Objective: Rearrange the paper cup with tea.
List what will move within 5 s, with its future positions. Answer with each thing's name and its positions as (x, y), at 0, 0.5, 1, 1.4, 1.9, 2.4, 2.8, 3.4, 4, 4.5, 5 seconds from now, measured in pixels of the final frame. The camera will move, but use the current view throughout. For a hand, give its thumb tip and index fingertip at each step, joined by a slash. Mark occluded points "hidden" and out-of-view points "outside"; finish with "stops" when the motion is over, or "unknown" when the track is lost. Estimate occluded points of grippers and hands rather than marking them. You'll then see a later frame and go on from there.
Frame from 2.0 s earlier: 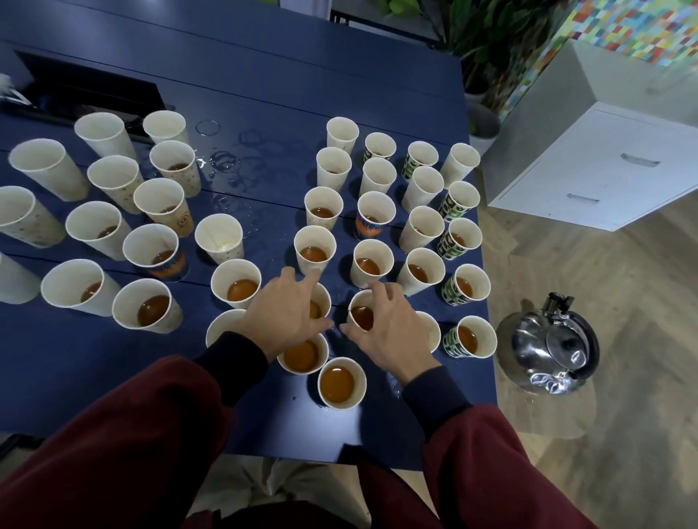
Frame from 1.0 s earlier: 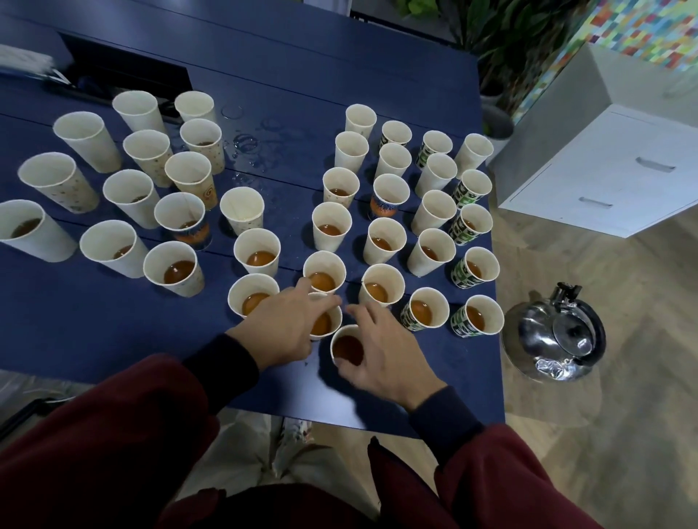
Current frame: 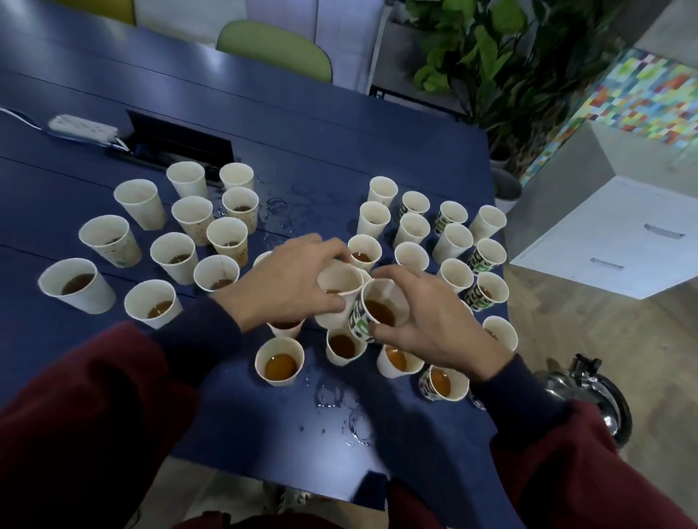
green patterned paper cup: (377, 309) (345, 195) (336, 179) (341, 184) stops
white paper cup with tea: (337, 290) (300, 190) (305, 177) (312, 193) (339, 205) (339, 207) (333, 210) stops
dotted paper cup, nearly empty: (263, 260) (263, 260) (263, 260) (263, 260) (263, 260) (263, 260) (263, 260) (263, 260) (279, 267) (283, 267) (320, 240)
left hand: (342, 303)/(349, 265) (303, 193)/(301, 172) (304, 183)/(297, 167) (311, 197)/(306, 179) (337, 210)/(337, 189) (342, 213)/(338, 188) (330, 240)/(324, 221) (310, 292)/(300, 275) (288, 281)/(278, 248) (290, 281)/(287, 250) (321, 254)/(321, 228)
right hand: (368, 327)/(370, 277) (338, 200)/(346, 171) (330, 184)/(339, 165) (330, 188)/(347, 169) (364, 176)/(377, 163) (365, 206)/(376, 193) (359, 267)/(374, 256) (319, 350)/(345, 315) (341, 286)/(365, 273) (337, 293)/(358, 269) (329, 291)/(359, 269)

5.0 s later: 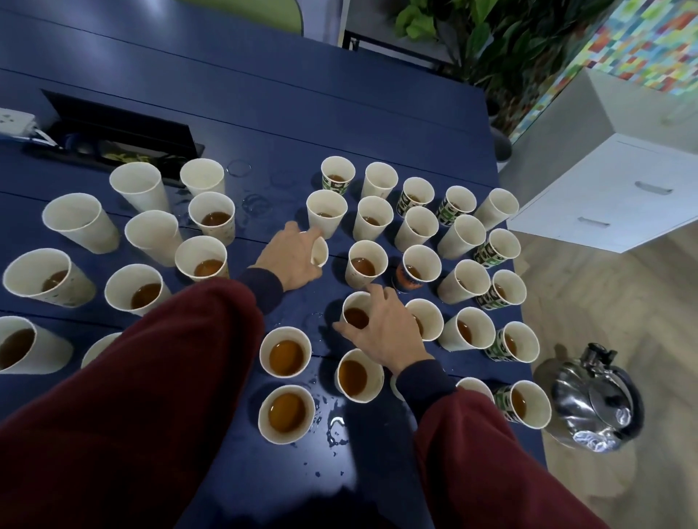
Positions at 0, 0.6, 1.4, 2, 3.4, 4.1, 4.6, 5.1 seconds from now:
white paper cup with tea: (285, 352) (285, 352) (279, 351) (298, 308) (304, 311) stops
white paper cup with tea: (287, 413) (287, 413) (287, 413) (287, 413) (287, 398) (306, 380) stops
paper cup with orange print: (202, 259) (202, 259) (202, 259) (215, 257) (229, 312) (213, 294) (191, 231) (253, 179)
left hand: (319, 272)/(316, 239) (324, 276)/(315, 227) (234, 269)/(215, 238) (223, 280)/(214, 241) (237, 331)/(232, 274) (225, 307)/(219, 249) (207, 252)/(201, 175) (183, 156)/(170, 137)
right hand: (335, 322)/(365, 288) (331, 317)/(365, 284) (254, 374)/(277, 321) (282, 322)/(300, 287) (272, 426)/(281, 382) (247, 351)/(284, 314) (155, 260)/(228, 198) (245, 197)/(267, 168)

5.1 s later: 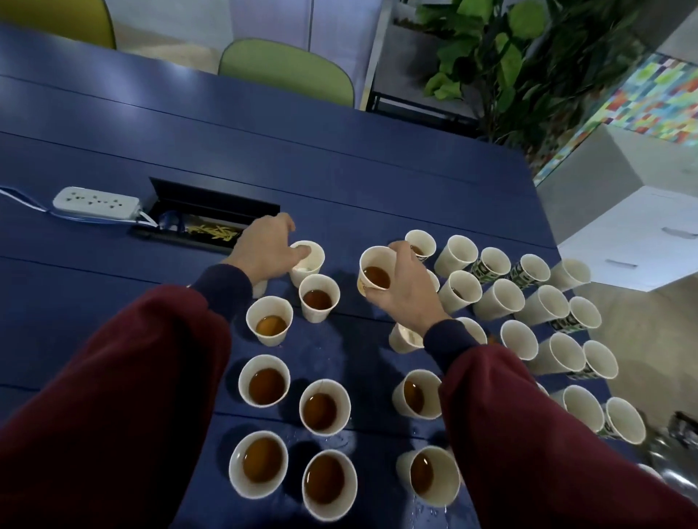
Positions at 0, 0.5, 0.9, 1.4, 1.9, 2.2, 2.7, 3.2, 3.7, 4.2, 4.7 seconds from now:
dotted paper cup, nearly empty: (406, 337) (406, 337) (406, 337) (406, 337) (406, 337) (406, 337) (407, 334) (408, 331) (409, 328) (378, 281) (297, 266)
paper cup with orange print: (376, 270) (374, 236) stops
white paper cup, nearly empty: (306, 260) (312, 253) (312, 247) (339, 238) (374, 255) (365, 252) (321, 236) (314, 228) stops
speckled paper cup with tea: (318, 297) (318, 297) (318, 297) (318, 297) (318, 297) (328, 294) (325, 297) (326, 299) (335, 304) (337, 318) (339, 319)
left hand: (308, 249)/(291, 229) (325, 268)/(302, 245) (318, 260)/(305, 240) (348, 249)/(334, 225) (351, 288)/(329, 255) (329, 310)/(327, 276) (325, 313)/(324, 282) (324, 313)/(326, 279) (338, 319)/(331, 291) (337, 333)/(333, 303) (337, 336)/(338, 304)
right hand: (366, 286)/(386, 258) (364, 243)/(382, 222) (363, 241)/(382, 220) (342, 264)/(359, 215) (369, 267)/(381, 230) (360, 263)/(370, 225) (320, 247)/(328, 221) (310, 243)/(320, 208) (383, 331)/(389, 290) (380, 286)/(382, 253) (293, 276)/(291, 244)

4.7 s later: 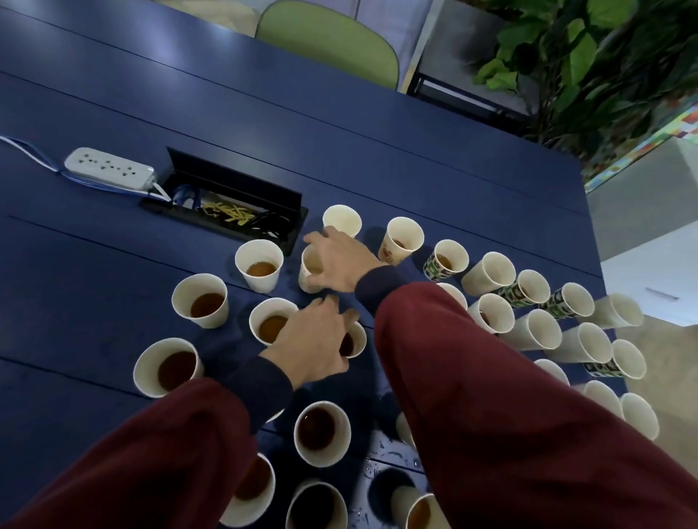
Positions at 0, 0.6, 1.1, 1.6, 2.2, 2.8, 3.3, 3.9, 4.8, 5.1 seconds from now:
speckled paper cup with tea: (351, 339) (403, 328) (422, 361) (422, 364) (430, 364) stops
speckled paper cup with tea: (273, 322) (273, 322) (273, 322) (287, 322) (336, 332) (381, 291) (387, 288) (393, 287) stops
white paper cup with tea: (260, 265) (260, 265) (260, 265) (260, 265) (260, 265) (264, 265) (267, 264) (280, 253) (375, 358) (368, 349)
left hand: (347, 355)/(352, 318) (408, 349)/(400, 301) (414, 353)/(402, 319) (300, 336)/(274, 302) (343, 346)/(330, 295) (293, 274)/(286, 233) (271, 285)/(267, 234) (283, 272)/(281, 227) (334, 417)/(344, 371) (313, 458)/(357, 403)
right hand: (307, 279)/(309, 242) (384, 379)/(409, 306) (409, 383)/(426, 348) (412, 380)/(434, 345) (324, 370)/(355, 299) (367, 301)/(392, 268) (374, 301)/(402, 270) (325, 322)/(358, 261) (364, 378)/(380, 336) (357, 368)/(375, 333)

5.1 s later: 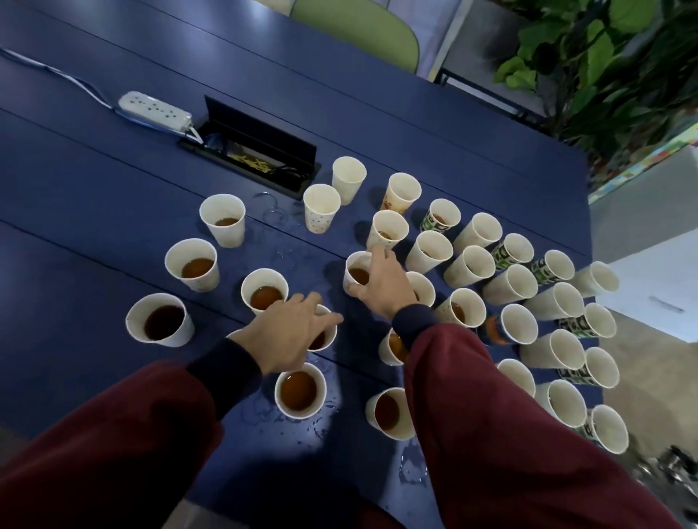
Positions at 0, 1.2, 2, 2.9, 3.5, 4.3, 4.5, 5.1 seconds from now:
blue and orange paper cup: (321, 329) (329, 302) (347, 321) stops
white paper cup with tea: (265, 291) hidden (271, 293) (360, 348) (347, 387) (329, 381) (323, 386) (323, 386)
white paper cup with dark tea: (300, 390) (300, 390) (300, 390) (300, 390) (305, 385) (292, 360) (284, 361) (272, 361)
white paper cup with tea: (241, 355) (241, 355) (241, 355) (241, 355) (241, 355) (241, 355) (239, 352) (231, 344)
left hand: (302, 344)/(344, 308) (313, 296)/(313, 253) (271, 310)/(282, 277) (343, 357)/(347, 306) (301, 400)/(304, 361) (293, 388)/(295, 330) (268, 393)/(273, 322) (230, 365)/(235, 322)
right hand: (347, 285)/(367, 259) (307, 311)/(346, 276) (321, 334)/(370, 304) (338, 364)/(371, 318) (328, 403)/(354, 373) (300, 408)/(335, 346) (282, 391)/(314, 337) (256, 388)/(274, 333)

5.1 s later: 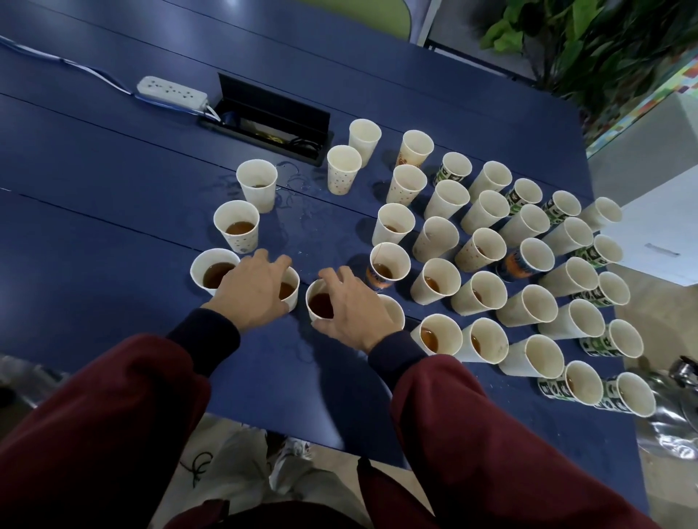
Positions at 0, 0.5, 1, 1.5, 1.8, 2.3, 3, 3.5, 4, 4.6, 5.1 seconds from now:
dotted paper cup, nearly empty: (344, 169) (344, 169) (344, 169) (344, 169) (344, 169) (344, 169) (344, 169) (339, 163) (279, 168) stops
white paper cup, nearly empty: (364, 140) (364, 140) (364, 140) (364, 140) (364, 140) (364, 140) (364, 140) (364, 140) (364, 140) (356, 142) (302, 140)
white paper cup with tea: (286, 286) (313, 242) (321, 239) (332, 247) stops
speckled paper cup with tea: (237, 226) (237, 226) (242, 221) (248, 216) (252, 209) (299, 178) (330, 185) (324, 177) stops
white paper cup with tea: (257, 184) (257, 184) (257, 184) (257, 184) (257, 184) (257, 184) (270, 182) (263, 177) (238, 126) (265, 118) (257, 112)
left hand: (288, 304)/(286, 268) (322, 258)/(311, 226) (276, 220)/(256, 192) (251, 234)/(241, 202) (255, 224)/(248, 192) (312, 189)/(313, 153) (269, 193)/(271, 154) (258, 176)/(258, 155) (239, 120)/(234, 99) (264, 111)/(262, 90) (256, 107)/(253, 81)
right hand: (312, 323)/(321, 275) (293, 274)/(320, 212) (311, 251)/(328, 226) (319, 256)/(344, 238) (301, 246)/(341, 210) (288, 204)/(313, 156) (328, 203)/(352, 185) (317, 158)/(357, 146) (266, 171)/(286, 150) (340, 140)/(362, 114) (285, 141)/(301, 109)

